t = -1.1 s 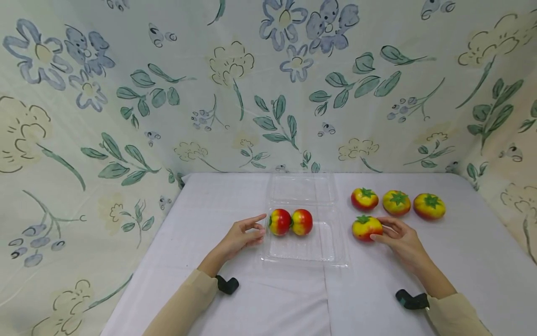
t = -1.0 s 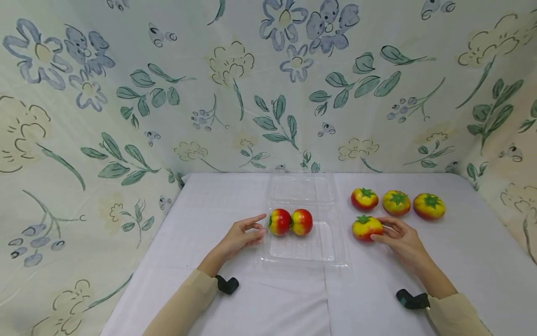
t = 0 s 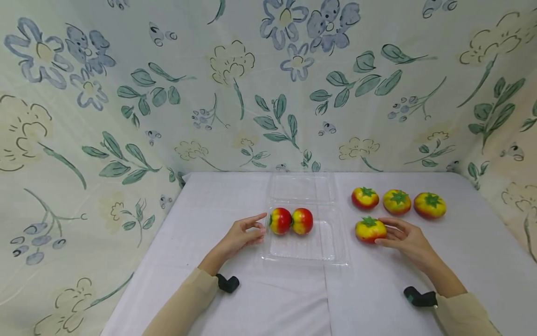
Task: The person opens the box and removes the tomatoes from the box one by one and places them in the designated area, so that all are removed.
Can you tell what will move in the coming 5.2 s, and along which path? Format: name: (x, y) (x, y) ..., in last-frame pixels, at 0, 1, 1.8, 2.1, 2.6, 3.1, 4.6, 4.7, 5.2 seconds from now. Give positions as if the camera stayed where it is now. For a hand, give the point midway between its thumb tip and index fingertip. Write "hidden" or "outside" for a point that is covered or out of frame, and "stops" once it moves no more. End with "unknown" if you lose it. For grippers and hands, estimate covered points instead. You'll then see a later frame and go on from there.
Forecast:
right hand: (382, 229) (381, 227) (385, 231) (386, 230) (389, 225) (390, 215) (344, 219) (340, 218) (327, 216)

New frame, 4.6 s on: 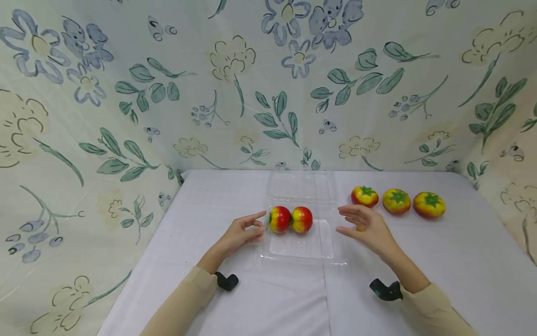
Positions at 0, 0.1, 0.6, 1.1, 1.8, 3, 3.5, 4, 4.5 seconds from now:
right hand: (344, 218) (340, 218) (326, 215) (317, 214) (311, 214) (308, 216) (308, 218) stops

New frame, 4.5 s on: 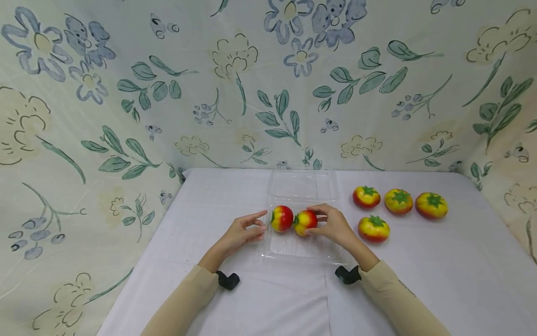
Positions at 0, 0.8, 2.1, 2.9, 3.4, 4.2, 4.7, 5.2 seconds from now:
red and yellow tomato: (305, 222) (307, 221) (323, 217) (341, 213) (352, 210) (375, 207) (392, 207) (400, 210)
right hand: (311, 220) (313, 219) (333, 213) (354, 210) (366, 208) (391, 205) (409, 206) (418, 210)

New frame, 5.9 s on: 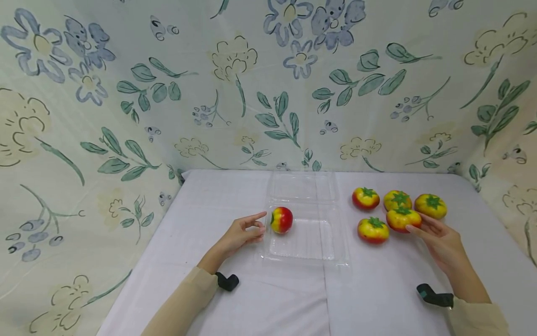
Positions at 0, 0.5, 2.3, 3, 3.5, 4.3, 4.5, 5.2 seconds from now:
red and yellow tomato: (404, 219) (405, 225) hidden hidden hidden (410, 233) stops

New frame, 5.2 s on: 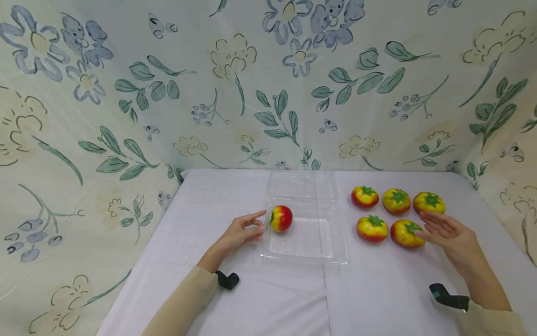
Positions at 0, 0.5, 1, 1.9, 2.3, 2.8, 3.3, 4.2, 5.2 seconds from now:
right hand: (426, 219) (414, 213) (396, 211) (349, 214) (330, 218) (314, 221) (301, 222) (294, 223) (294, 223)

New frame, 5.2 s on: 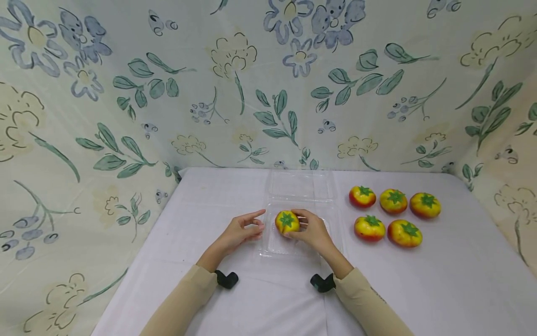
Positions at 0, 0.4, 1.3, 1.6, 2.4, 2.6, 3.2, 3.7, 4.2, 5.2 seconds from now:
red and yellow tomato: (287, 222) (289, 223) (295, 222) (299, 224) (310, 226) (314, 226) (326, 224) (333, 223) (340, 222) (352, 220)
right hand: (293, 223) (293, 223) (299, 223) (302, 224) (314, 228) (319, 227) (331, 223) (338, 222) (347, 221) (360, 218)

